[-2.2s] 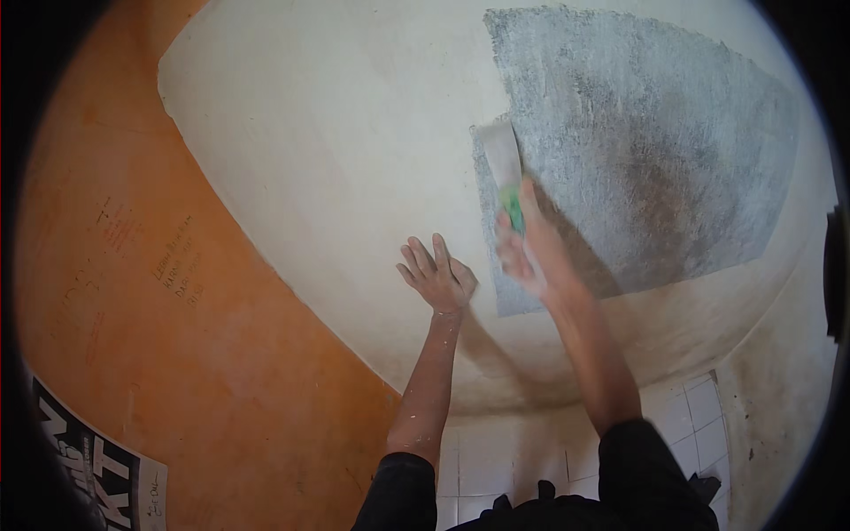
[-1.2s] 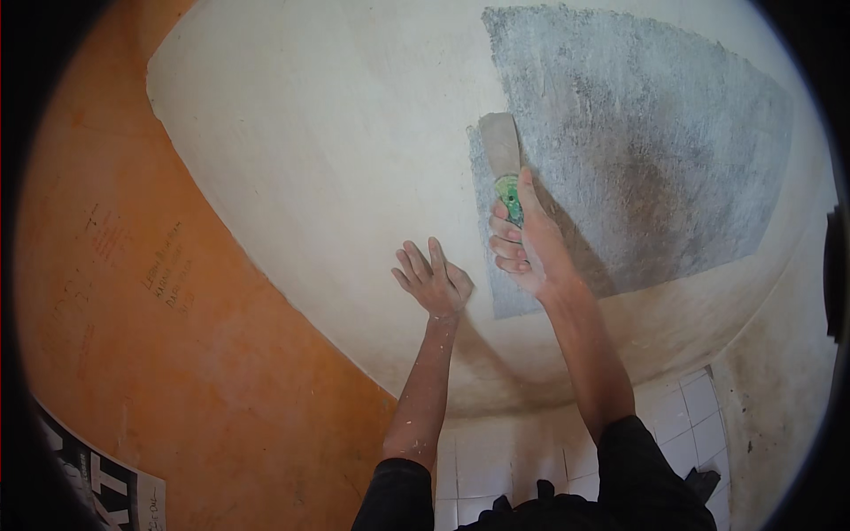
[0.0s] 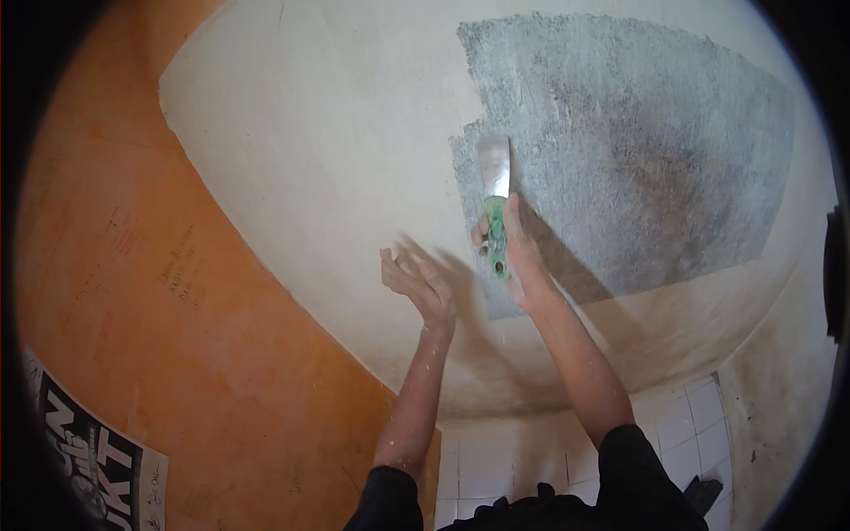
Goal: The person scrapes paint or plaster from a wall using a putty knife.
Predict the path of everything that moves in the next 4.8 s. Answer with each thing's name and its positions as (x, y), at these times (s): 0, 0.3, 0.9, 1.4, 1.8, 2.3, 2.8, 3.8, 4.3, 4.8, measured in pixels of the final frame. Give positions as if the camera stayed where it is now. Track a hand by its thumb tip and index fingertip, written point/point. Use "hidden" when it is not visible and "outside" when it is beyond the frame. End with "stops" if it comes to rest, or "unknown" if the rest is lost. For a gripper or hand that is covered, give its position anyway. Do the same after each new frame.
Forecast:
putty knife with green handle: (495, 199) (479, 220) (483, 199) (477, 190) (479, 190) (472, 195) (479, 165) (490, 189) (493, 151) (484, 170)
left hand: (431, 263)/(407, 243) (481, 227)/(484, 225) (479, 204)/(499, 212) (480, 200)/(498, 211) (478, 195)/(497, 206) (471, 196)/(489, 207) (475, 161)/(494, 177) (495, 188)/(506, 189) (495, 154)/(507, 155) (479, 171)/(502, 175)
right hand: (514, 195)/(479, 225) (493, 219)/(471, 237) (610, 114)/(611, 81) (614, 111)/(612, 78) (603, 114)/(605, 81) (599, 114)/(603, 82) (600, 111)/(605, 78) (607, 115)/(607, 83) unknown

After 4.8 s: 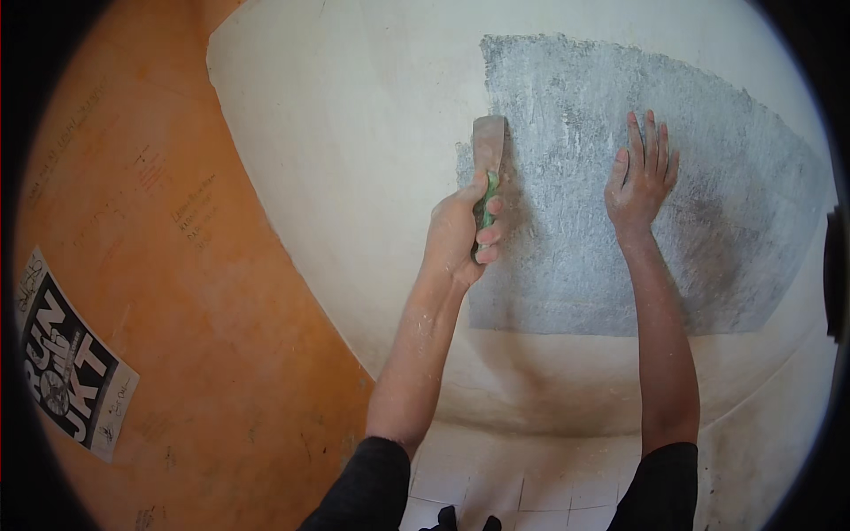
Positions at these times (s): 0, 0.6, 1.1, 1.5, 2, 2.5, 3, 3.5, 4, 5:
putty knife with green handle: (487, 178) (493, 197) (491, 178) (492, 173) (487, 125) (499, 175) (493, 140) (488, 165) (490, 108) (484, 132)
left hand: (482, 178)/(504, 186) (486, 190)/(515, 196) (478, 182)/(506, 176) (477, 173)/(502, 179) (471, 120)/(499, 130) (485, 168)/(510, 178) (479, 136)/(504, 143) (474, 153)/(497, 164) (474, 106)/(499, 114) (472, 126)/(490, 129)

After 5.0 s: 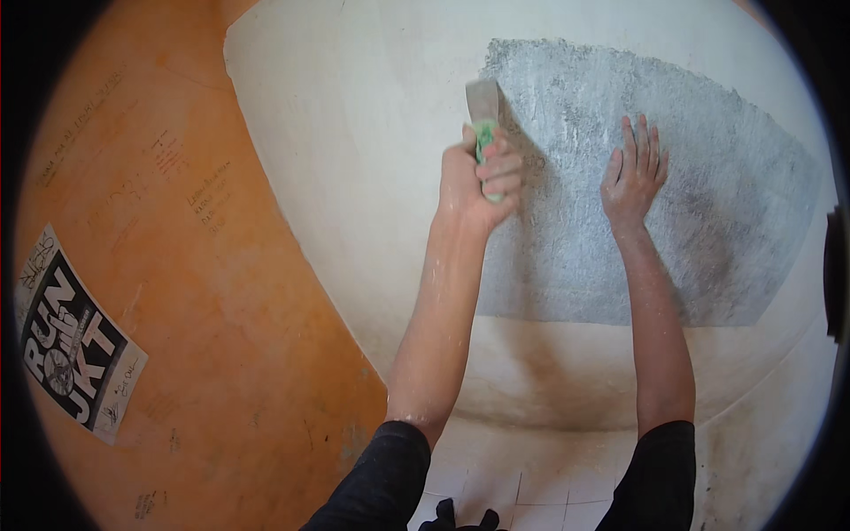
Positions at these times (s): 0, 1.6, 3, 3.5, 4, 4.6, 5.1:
putty knife with green handle: (486, 130) (477, 123) (466, 82) (473, 93) (478, 98) (484, 88) (466, 108)
left hand: (474, 124)/(492, 127) (464, 113)/(485, 118) (455, 85)/(476, 90) (460, 94)/(482, 99) (465, 98)/(487, 107) (467, 87)/(495, 98) (451, 113)/(479, 123)

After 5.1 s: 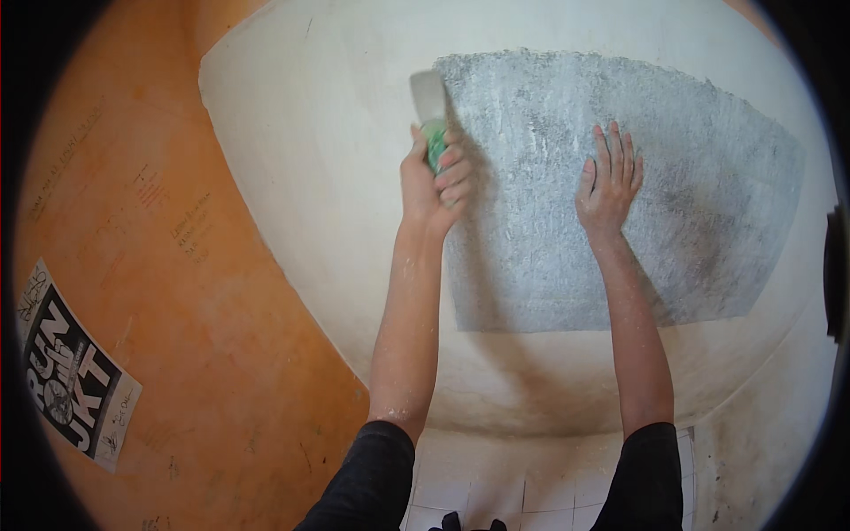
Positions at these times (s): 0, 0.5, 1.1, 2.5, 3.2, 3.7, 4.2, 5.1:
putty knife with green handle: (433, 127) (449, 294) (448, 222) (436, 154) (451, 208) (441, 185) (453, 194) (447, 188)
left hand: (419, 133)/(446, 142) (435, 300)/(460, 300) (434, 224)/(458, 220) (424, 166)/(451, 154) (456, 220)/(439, 193) (448, 203)/(436, 180) (456, 200)/(445, 181) (451, 187)/(438, 170)

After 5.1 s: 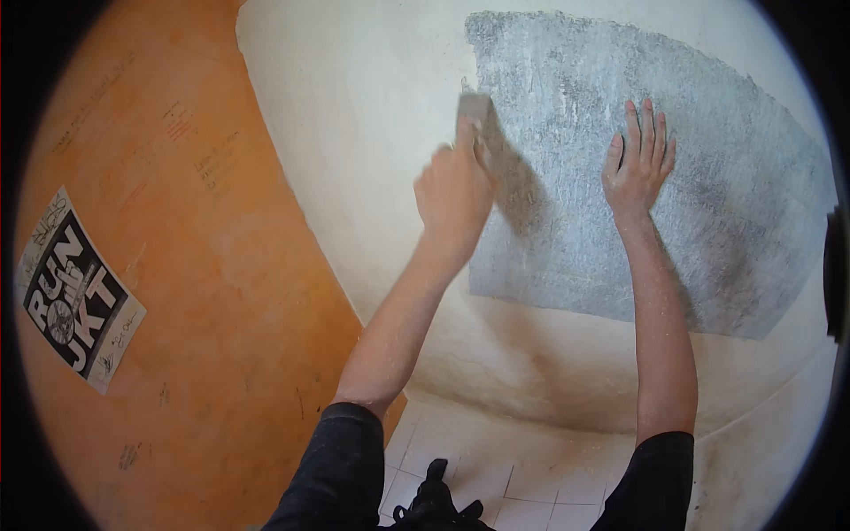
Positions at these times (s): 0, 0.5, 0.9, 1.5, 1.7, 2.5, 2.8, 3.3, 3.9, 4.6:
putty knife with green handle: (469, 139) (456, 125) (459, 115) (460, 130) (460, 116) (457, 102) (453, 86) (457, 90) (451, 70) (447, 51)
left hand: (472, 138)/(462, 121) (466, 137)/(454, 119) (472, 118)/(464, 106) (469, 139)/(461, 126) (472, 128)/(462, 116) (469, 120)/(461, 110) (461, 107)/(455, 93) (468, 90)/(458, 82) (460, 72)/(452, 57) (459, 58)/(453, 60)

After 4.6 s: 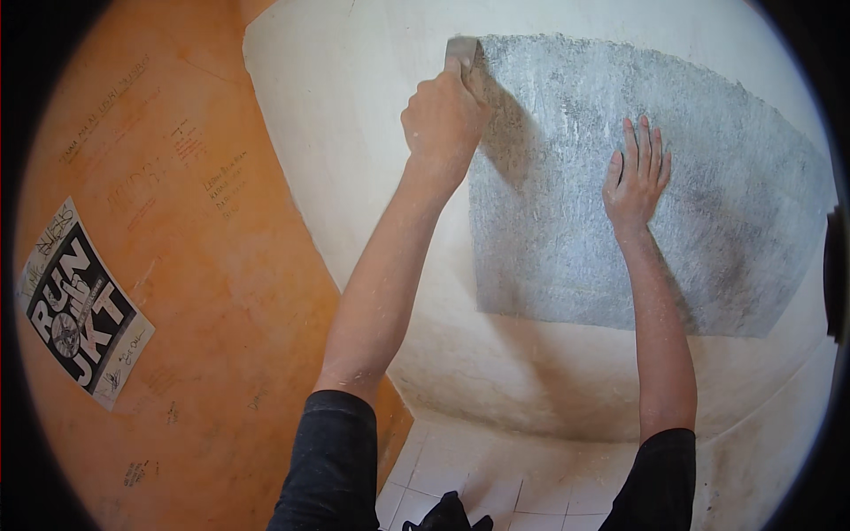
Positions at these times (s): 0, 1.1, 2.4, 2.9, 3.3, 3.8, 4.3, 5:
putty knife with green handle: (458, 76) (475, 91) (479, 147) (474, 137) (480, 148) (469, 115) (472, 107) (471, 96)
left hand: (470, 83)/(463, 84) (490, 94)/(475, 86) (486, 151)/(479, 137) (484, 148)/(476, 136) (483, 142)/(475, 133) (480, 130)/(471, 120) (479, 114)/(472, 105) (476, 104)/(470, 94)

